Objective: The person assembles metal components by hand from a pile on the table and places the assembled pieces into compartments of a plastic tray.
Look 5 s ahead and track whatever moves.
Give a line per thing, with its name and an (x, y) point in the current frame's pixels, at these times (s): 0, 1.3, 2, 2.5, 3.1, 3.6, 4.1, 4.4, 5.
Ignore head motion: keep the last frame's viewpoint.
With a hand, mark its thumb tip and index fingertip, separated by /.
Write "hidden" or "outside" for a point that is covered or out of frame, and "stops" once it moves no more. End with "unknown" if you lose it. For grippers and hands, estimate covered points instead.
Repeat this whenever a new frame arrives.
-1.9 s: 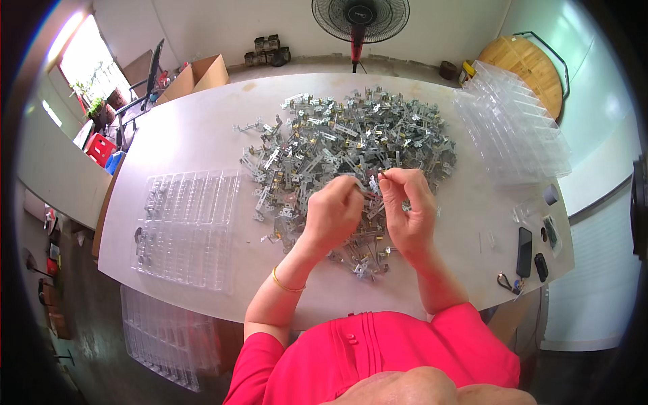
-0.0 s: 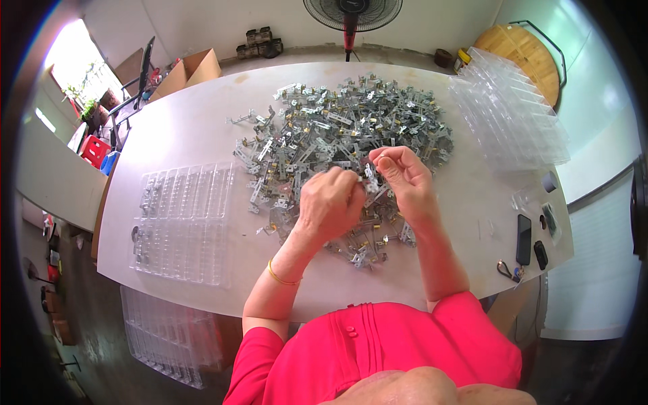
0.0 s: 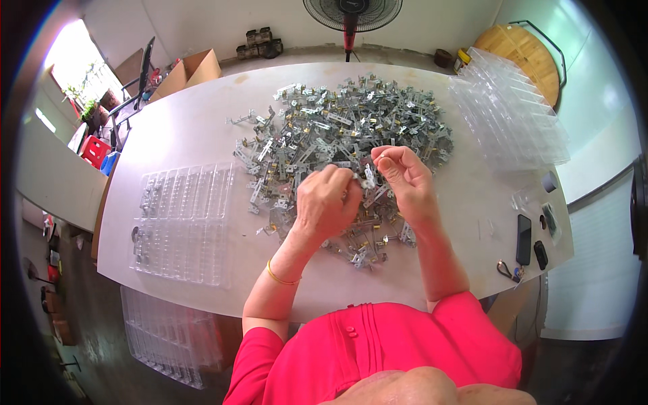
grey metal bracket with brass part: (370, 176) (356, 165) (358, 169) (361, 171) (395, 167) (387, 166) (258, 142) (163, 190) (146, 237)
thin metal pick tool: (374, 162) hidden hidden hidden hidden hidden hidden hidden (292, 321)
left hand: (349, 181)/(351, 178) (358, 183)/(351, 157) (361, 189)/(354, 159) (361, 186)/(356, 159) (380, 199)/(384, 178) (381, 185)/(370, 176) (263, 155)/(258, 149) (163, 206)/(161, 203) (151, 242)/(148, 243)
right hand: (382, 160)/(376, 157) (368, 171)/(367, 164) (370, 172)/(373, 170) (366, 181)/(371, 180) (412, 153)/(405, 148) (405, 154)/(401, 151) (313, 259)/(309, 260) (298, 319)/(295, 315) (297, 318)/(296, 314)

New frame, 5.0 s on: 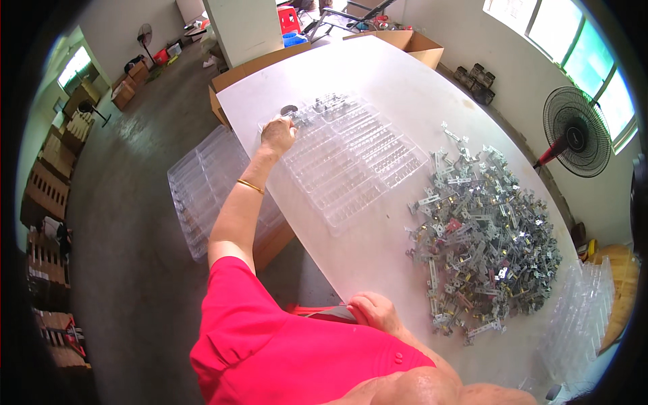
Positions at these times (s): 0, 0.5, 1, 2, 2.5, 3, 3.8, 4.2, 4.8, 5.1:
thin metal pick tool: (344, 305) (343, 305) (343, 305) hidden hidden hidden (331, 307) (333, 305) stops
left hand: (295, 129)/(291, 128) (298, 135)/(295, 131) (298, 135)/(293, 132) (459, 341)/(431, 395) (464, 318)/(466, 395) (462, 338)/(450, 353) (481, 218)/(479, 213) (428, 227)/(421, 223) (424, 270)/(433, 270) (424, 267)/(432, 268)
right hand: (350, 308)/(354, 304) (349, 307)/(353, 304) (349, 307)/(352, 303) (354, 305)/(359, 304) (341, 315)/(348, 310) (338, 324)/(345, 316) (335, 315)/(345, 308) (336, 312)/(348, 309) (338, 317)/(344, 309) (336, 315)/(342, 305)

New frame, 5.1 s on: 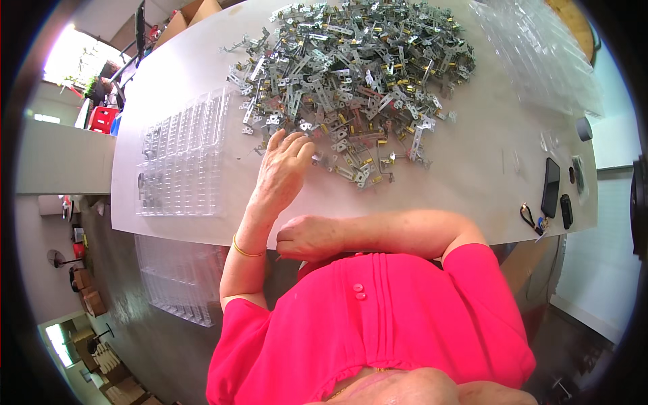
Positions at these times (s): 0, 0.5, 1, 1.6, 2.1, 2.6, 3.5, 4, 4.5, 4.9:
grey metal bracket with brass part: hidden (301, 131) (321, 62) (330, 63) (330, 63) (336, 66) (323, 57) (332, 62) (338, 71) (337, 73)
thin metal pick tool: (278, 258) (279, 253) hidden hidden hidden hidden (336, 54) hidden hidden hidden
left hand: (304, 155)/(310, 148) (301, 109)/(305, 105) (310, 60)/(317, 67) (318, 61)/(325, 69) (323, 64)/(325, 72) (342, 73)/(332, 73) (304, 59)/(313, 68) (322, 66)/(322, 72) (335, 81)/(328, 84) (329, 71)/(326, 79)
right hand: (296, 262)/(289, 251) (291, 254)/(290, 245) (335, 62)/(340, 57) (343, 53)/(350, 51) (341, 61)/(348, 53) (344, 54)/(346, 50) (345, 60)/(348, 58) (349, 62)/(345, 58) (350, 63)/(343, 71) (353, 59)/(353, 56)

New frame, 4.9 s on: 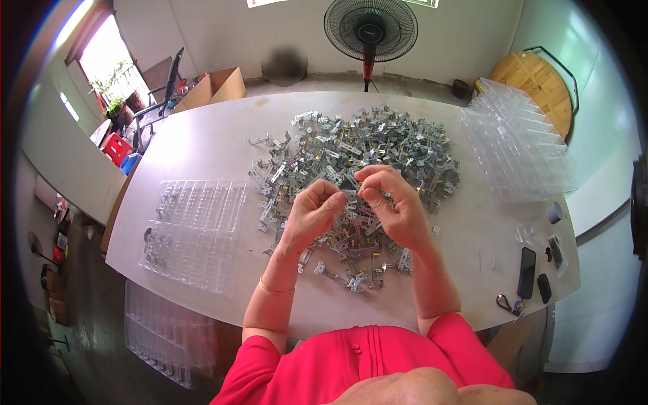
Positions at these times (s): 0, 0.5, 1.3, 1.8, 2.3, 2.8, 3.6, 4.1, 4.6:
grey metal bracket with brass part: (349, 196) (342, 203) (338, 183) (334, 182) (338, 185) (346, 188) (346, 189) (344, 191) (341, 184)
thin metal pick tool: hidden (348, 193) (364, 174) (346, 184) hidden hidden hidden hidden (353, 178)
left hand: (344, 195)/(340, 200) (331, 185)/(348, 205) (334, 188)/(342, 170) (326, 182)/(333, 193) (334, 186)/(337, 199) (338, 187)/(342, 198) (341, 190)/(341, 198) (347, 196)/(340, 198) (332, 184)/(336, 196)
right hand: (365, 191)/(366, 188) (357, 199)/(356, 195) (373, 175)/(370, 174) (353, 189)/(355, 185) (358, 187)/(360, 184) (362, 186)/(359, 180) (358, 190)/(359, 183) (360, 189)/(359, 184) (363, 184)/(363, 177)

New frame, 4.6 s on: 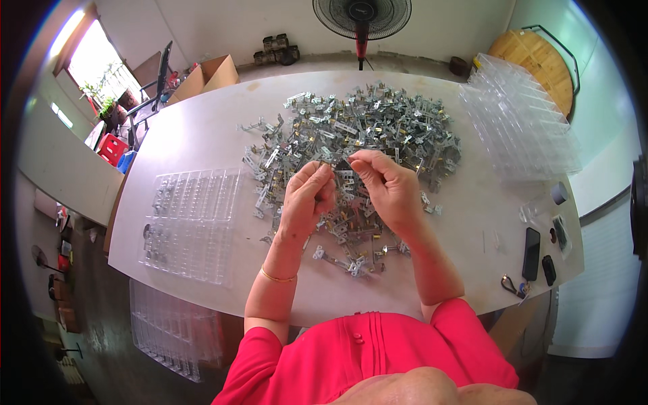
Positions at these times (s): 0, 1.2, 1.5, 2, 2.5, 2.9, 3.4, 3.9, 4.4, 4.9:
grey metal bracket with brass part: (334, 165) (349, 173) (354, 180) (356, 181) (348, 173) (336, 163) (340, 170) (349, 171) (369, 176) (223, 183)
thin metal pick tool: (346, 159) hidden hidden (352, 161) (357, 160) (351, 160) hidden hidden hidden (287, 312)
left hand: (325, 166)/(330, 179) (342, 180)/(337, 185) (349, 187)/(340, 188) (353, 193)/(342, 192) (344, 184)/(338, 172) (337, 177)/(339, 171) (343, 180)/(335, 166) (347, 179)/(343, 169) (362, 195)/(354, 180) (223, 196)/(221, 193)
right hand: (357, 164)/(357, 156) (362, 162)/(351, 164) (359, 165)/(350, 165) (360, 165)/(353, 160) (363, 160)/(358, 160) (361, 162)/(361, 159) (353, 172)/(356, 168) (374, 160)/(375, 159) (375, 153)/(373, 152) (293, 311)/(289, 309)

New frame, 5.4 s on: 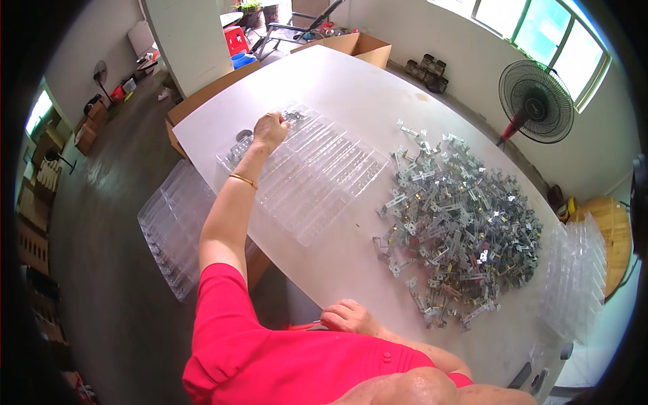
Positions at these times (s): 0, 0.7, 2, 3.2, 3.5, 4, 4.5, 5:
red plastic stool: (300, 327) (300, 327) (300, 327) (287, 337) (286, 336) (306, 340) (334, 343) (371, 346)
left hand: (289, 123)/(283, 123) (300, 127)/(294, 125) (277, 331)/(272, 331) (266, 342)/(268, 343) (259, 329)/(260, 332) (264, 313)/(264, 316) (274, 320)/(274, 323) (300, 312)/(302, 311)
right hand: (325, 322)/(325, 317) (331, 325)/(325, 317) (332, 320)/(332, 316) (431, 365)/(431, 363) (427, 374)/(428, 373) (414, 393)/(411, 386) (424, 369)/(425, 367) (426, 362)/(427, 360)

